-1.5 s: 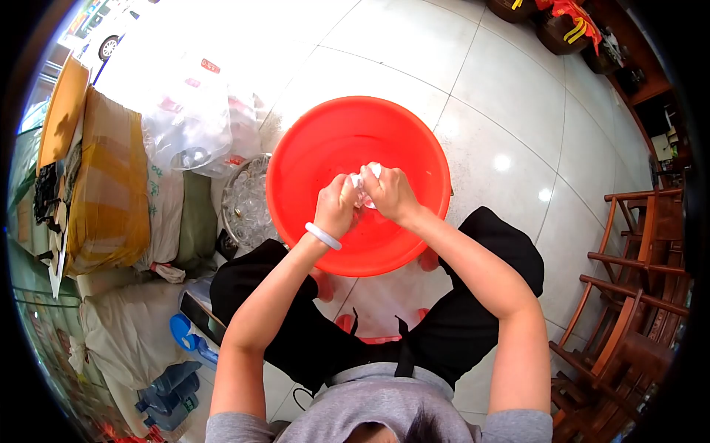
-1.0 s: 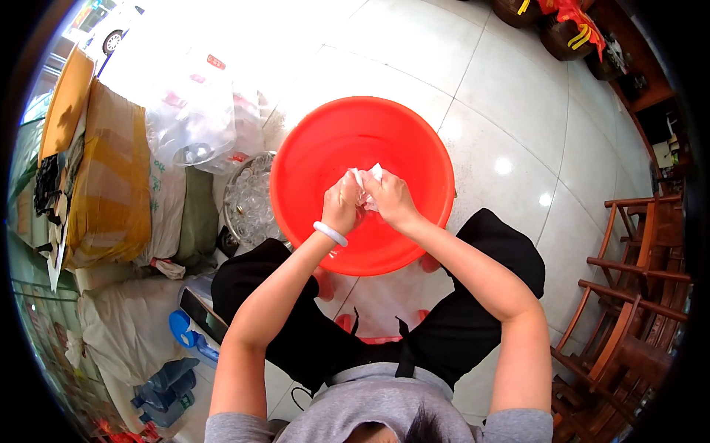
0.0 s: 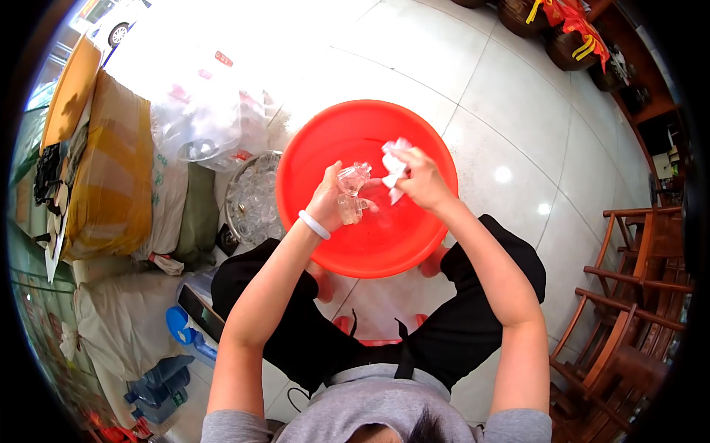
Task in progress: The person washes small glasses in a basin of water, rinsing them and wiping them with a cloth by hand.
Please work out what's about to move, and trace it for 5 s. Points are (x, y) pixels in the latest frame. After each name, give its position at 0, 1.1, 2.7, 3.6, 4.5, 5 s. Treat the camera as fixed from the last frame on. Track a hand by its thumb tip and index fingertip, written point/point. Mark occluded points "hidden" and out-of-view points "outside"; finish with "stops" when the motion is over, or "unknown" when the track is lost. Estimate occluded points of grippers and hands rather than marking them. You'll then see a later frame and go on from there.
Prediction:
white cloth: (394, 166) (403, 161) (383, 226) (375, 234) (400, 227) (397, 226)
small clear glass: (354, 178) (354, 173) (326, 170) (339, 180) (343, 226) (355, 210)
small clear glass: (351, 208) (393, 178) hidden hidden hidden hidden
left hand: (339, 159)/(369, 172) (346, 160)/(374, 163) (315, 157)/(325, 161) (339, 168)/(335, 176) (350, 224)/(342, 212) (359, 219)/(355, 198)
right hand: (395, 177)/(391, 154) (408, 150)/(391, 155) (369, 213)/(373, 211) (372, 237)/(375, 227) (400, 233)/(405, 218) (399, 234)/(404, 220)

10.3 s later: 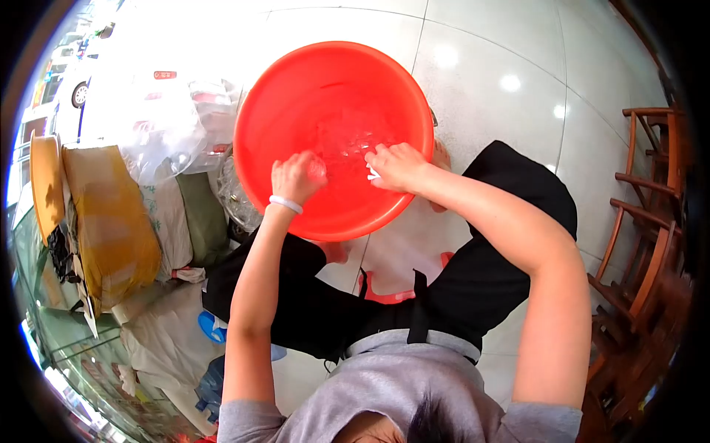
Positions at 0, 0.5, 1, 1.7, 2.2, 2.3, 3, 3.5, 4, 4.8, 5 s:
white cloth: (372, 173) (372, 172) (372, 170) (371, 189) (372, 192) (359, 168) (327, 159) (344, 149) (355, 136) (316, 153) (317, 158)
small clear glass: (315, 171) (315, 165) (323, 163) (303, 170) (301, 163) (300, 165) (295, 153) (289, 156) (276, 154) (288, 154) (294, 154)
left hand: (323, 178)/(312, 157) (319, 172)/(305, 149) (329, 171)/(319, 147) (312, 176)/(297, 153) (311, 171)/(294, 146) (311, 168)/(294, 146) (278, 143)/(310, 139) (271, 146)/(300, 141) (260, 144)/(289, 140) (269, 146)/(295, 137) (276, 148)/(308, 139)
right hand: (375, 182)/(376, 164) (373, 181)/(374, 162) (376, 182)/(378, 163) (357, 185)/(364, 170) (369, 194)/(367, 175) (362, 183)/(364, 172) (323, 135)/(324, 150) (325, 135)/(331, 130) (337, 135)/(337, 129) (307, 181)/(312, 144) (314, 191)/(315, 149)

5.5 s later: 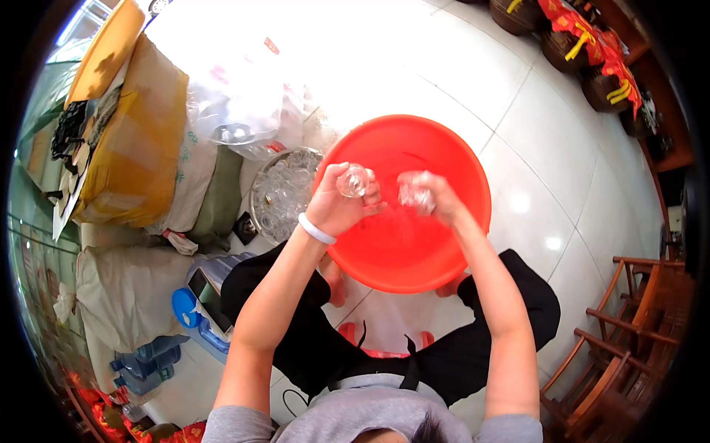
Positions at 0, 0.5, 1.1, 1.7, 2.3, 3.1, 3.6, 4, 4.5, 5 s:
white cloth: (415, 188) (413, 232) (419, 197) (432, 167) (433, 172) (431, 170) (430, 171) (430, 171) (433, 170) (438, 168)
small clear glass: (354, 182) (343, 187) (366, 186) (376, 213) (373, 213) hidden hidden hidden hidden hidden
small clear glass: (415, 198) hidden hidden (425, 178) hidden hidden hidden hidden hidden hidden
left hand: (347, 161)/(370, 175) (344, 163)/(360, 188) (367, 196)/(355, 179) (375, 224)/(373, 214) (373, 218)/(372, 212) (375, 218)/(371, 213) (379, 221)/(372, 205) (374, 216)/(365, 202) (380, 212)/(378, 211) (383, 210)/(378, 203)
right hand: (411, 188)/(407, 194) (401, 229)/(407, 224) (416, 211)/(423, 197) (425, 176)/(424, 170) (430, 182)/(436, 172) (428, 178)/(435, 170) (428, 179)/(434, 171) (424, 178)/(432, 165) (427, 177)/(433, 167) (430, 171)/(437, 171)

